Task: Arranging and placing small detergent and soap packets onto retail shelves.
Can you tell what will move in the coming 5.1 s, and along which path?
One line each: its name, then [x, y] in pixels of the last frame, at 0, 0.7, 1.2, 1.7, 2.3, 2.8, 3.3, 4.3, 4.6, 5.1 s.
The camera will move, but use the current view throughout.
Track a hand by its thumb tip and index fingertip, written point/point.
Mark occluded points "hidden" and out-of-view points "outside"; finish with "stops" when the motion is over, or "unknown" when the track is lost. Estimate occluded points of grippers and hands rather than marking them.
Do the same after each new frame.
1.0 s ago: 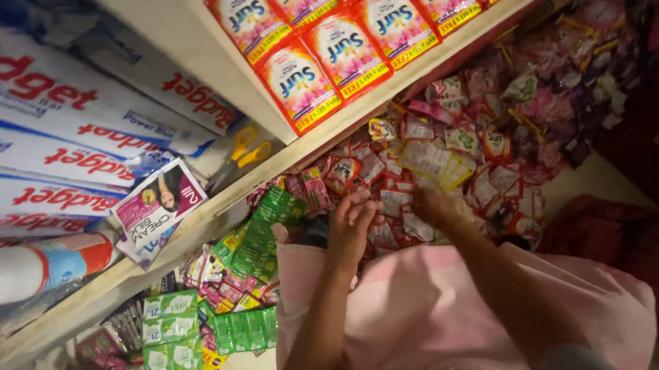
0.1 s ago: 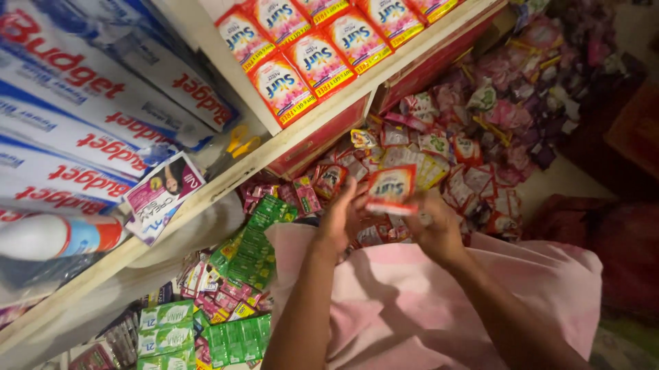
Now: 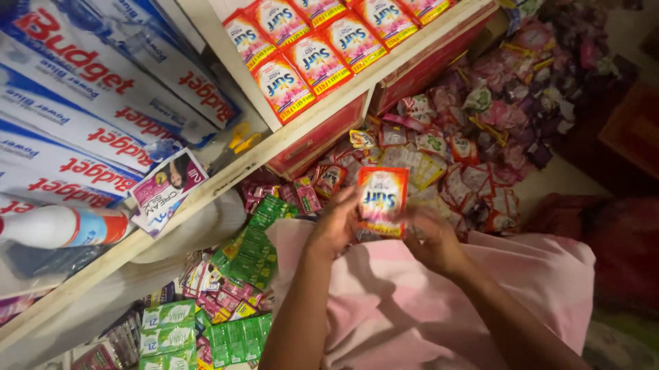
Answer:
red-orange Surf detergent sachet: [382, 201] [431, 246] [432, 243] [443, 242] [419, 244] [403, 234] [404, 240] [413, 248] [416, 240] [389, 134]
left hand: [356, 188]/[369, 185] [410, 252]/[410, 237] [418, 257]/[420, 243] [422, 272]/[429, 241] [410, 227]/[411, 223] [388, 213]/[389, 208] [400, 243]/[391, 213] [396, 225]/[404, 229] [387, 219]/[396, 216] [381, 208]/[389, 212]
right hand: [402, 228]/[395, 221] [433, 235]/[429, 241] [461, 213]/[448, 224] [472, 209]/[460, 220] [431, 222]/[427, 228] [411, 251]/[409, 237] [419, 253]/[413, 234] [431, 223]/[421, 229] [436, 213]/[428, 221] [410, 106]/[406, 118]

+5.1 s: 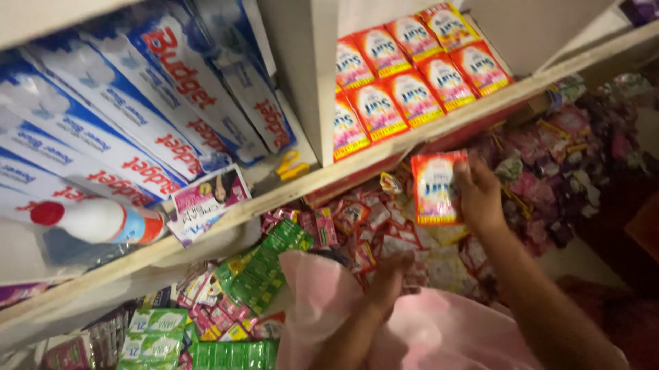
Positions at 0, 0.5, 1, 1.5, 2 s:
red-orange Surf detergent sachet: [439, 188] [361, 77] [347, 79] [331, 80] [315, 82]
left hand: [411, 254]/[417, 259] [413, 259]/[418, 257] [415, 262]/[421, 264] [418, 262]/[423, 270] [419, 275]/[423, 275]
right hand: [461, 166]/[454, 175] [364, 42]/[362, 44] [324, 68]/[322, 64] [328, 92]/[321, 74] [347, 89]/[351, 69]

